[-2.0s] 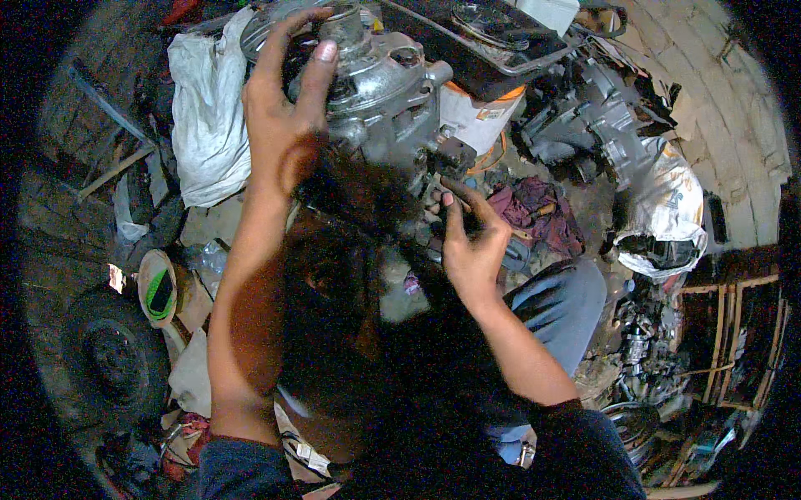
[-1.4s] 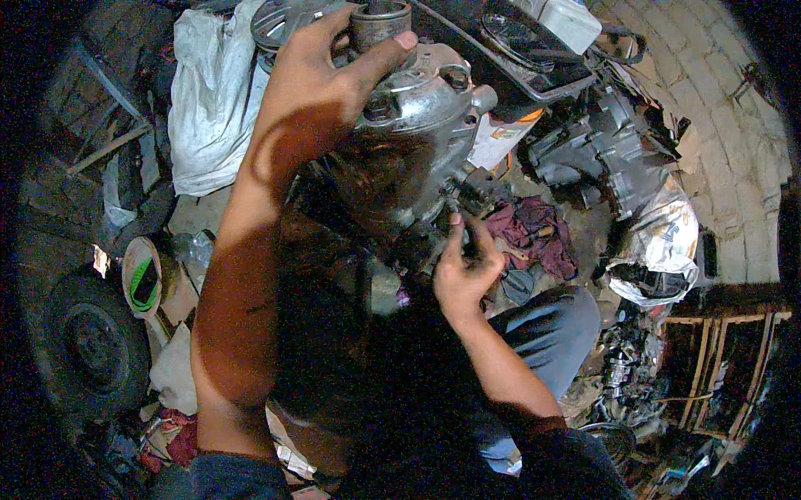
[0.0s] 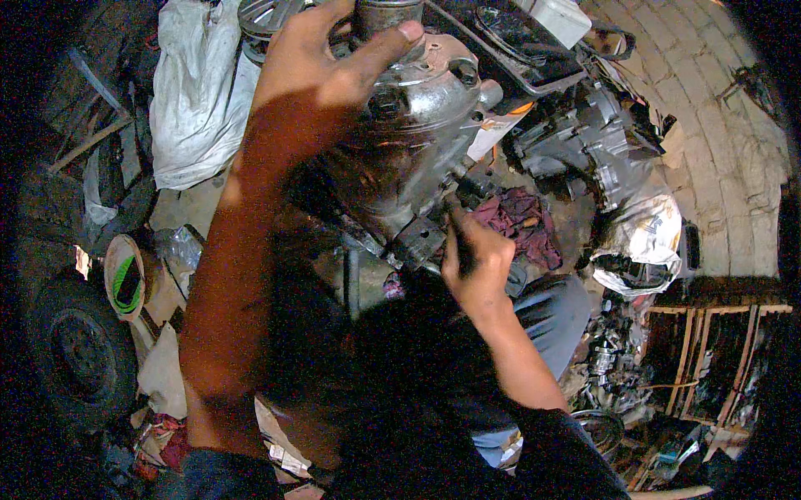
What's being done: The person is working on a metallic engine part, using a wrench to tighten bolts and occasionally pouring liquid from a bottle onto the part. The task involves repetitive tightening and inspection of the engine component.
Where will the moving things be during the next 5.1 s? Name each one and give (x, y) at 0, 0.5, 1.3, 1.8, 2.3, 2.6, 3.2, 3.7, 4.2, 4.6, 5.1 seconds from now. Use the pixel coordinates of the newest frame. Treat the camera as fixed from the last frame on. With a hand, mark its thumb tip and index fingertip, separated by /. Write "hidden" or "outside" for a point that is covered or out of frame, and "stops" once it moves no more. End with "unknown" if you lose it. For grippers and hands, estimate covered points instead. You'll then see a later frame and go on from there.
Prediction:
silver metal gearbox housing: (400, 140) (396, 138) (394, 135) (393, 130) (397, 129) (386, 130) (379, 119) (364, 119) (356, 119) (364, 116) (357, 118)
small slim metal hand tool: (454, 216) (451, 226) (446, 242) (453, 208) (451, 202) (449, 205) (421, 193) (420, 196) (423, 187) (403, 176) (412, 186)
left hand: (376, 45)/(391, 0) (350, 61)/(377, 29) (354, 54)/(367, 24) (397, 25)/(372, 16) (402, 28)/(375, 22) (387, 25)/(350, 15) outside outside outside (366, 3)/outside (354, 2)/outside
right hand: (454, 237)/(451, 205) (441, 250)/(436, 226) (440, 233)/(440, 225) (446, 199)/(441, 208) (443, 194)/(435, 207) (450, 204)/(438, 208) (423, 203)/(412, 206) (418, 196)/(405, 199) (430, 186)/(420, 192) (411, 183)/(407, 183) (418, 191)/(409, 199)

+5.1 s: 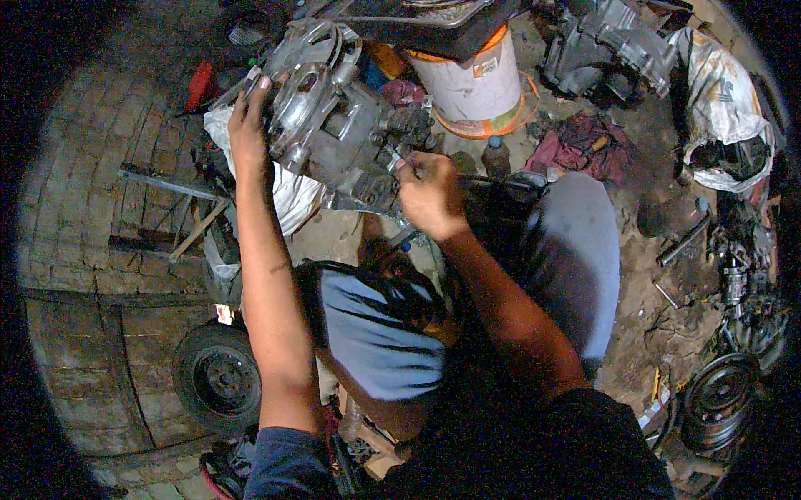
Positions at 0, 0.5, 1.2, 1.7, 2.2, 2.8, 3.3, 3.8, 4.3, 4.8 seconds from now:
small slim metal hand tool: (398, 157) (401, 153) (402, 153) (409, 150) (421, 153) (418, 153) (419, 155) (422, 150) (414, 150) (414, 144)
left hand: (264, 84)/(258, 82) (268, 84)/(265, 82) (264, 84)/(257, 85) (251, 93)/(258, 72) (252, 111)/(255, 81) (261, 86)/(266, 88) (259, 90)/(261, 89) (262, 88)/(262, 87) (259, 92)/(259, 93) (257, 94)/(258, 100)
right hand: (400, 160)/(406, 169) (407, 156)/(415, 161) (396, 158)/(399, 166) (409, 146)/(416, 156) (414, 152)/(425, 156) (412, 152)/(422, 158) (415, 155)/(422, 163) (417, 154)/(427, 146) (406, 150)/(411, 148) (401, 146)/(410, 147)

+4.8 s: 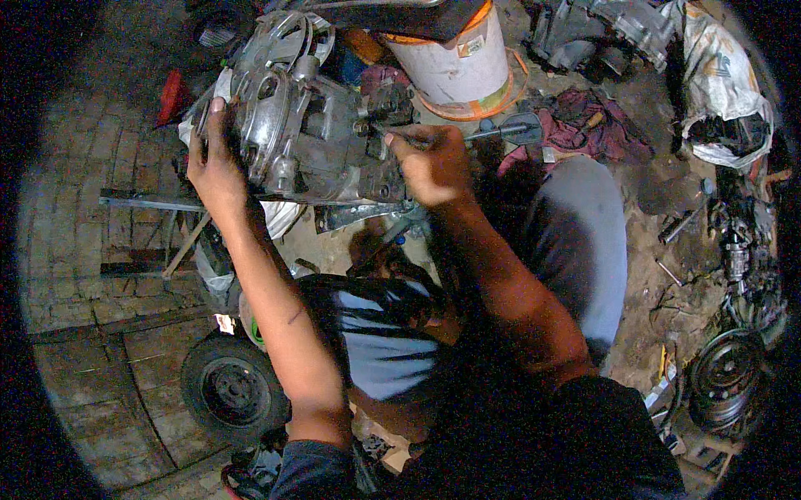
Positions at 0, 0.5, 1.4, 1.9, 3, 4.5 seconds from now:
silver metal gearbox housing: (313, 141) (309, 137) (305, 142) (295, 159) (303, 149) (307, 144)
small slim metal hand tool: (400, 136) (401, 124) (406, 130) (404, 155) (402, 141) (408, 137)
left hand: (220, 103)/(224, 107) (217, 108)/(208, 122) (212, 119)/(209, 125) (187, 135)/(195, 129) (191, 128)/(196, 122) (202, 123)/(208, 116)
right hand: (386, 140)/(396, 140) (388, 128)/(395, 128) (395, 125)/(396, 128) (394, 151)/(400, 151) (389, 136)/(390, 141) (395, 129)/(397, 135)

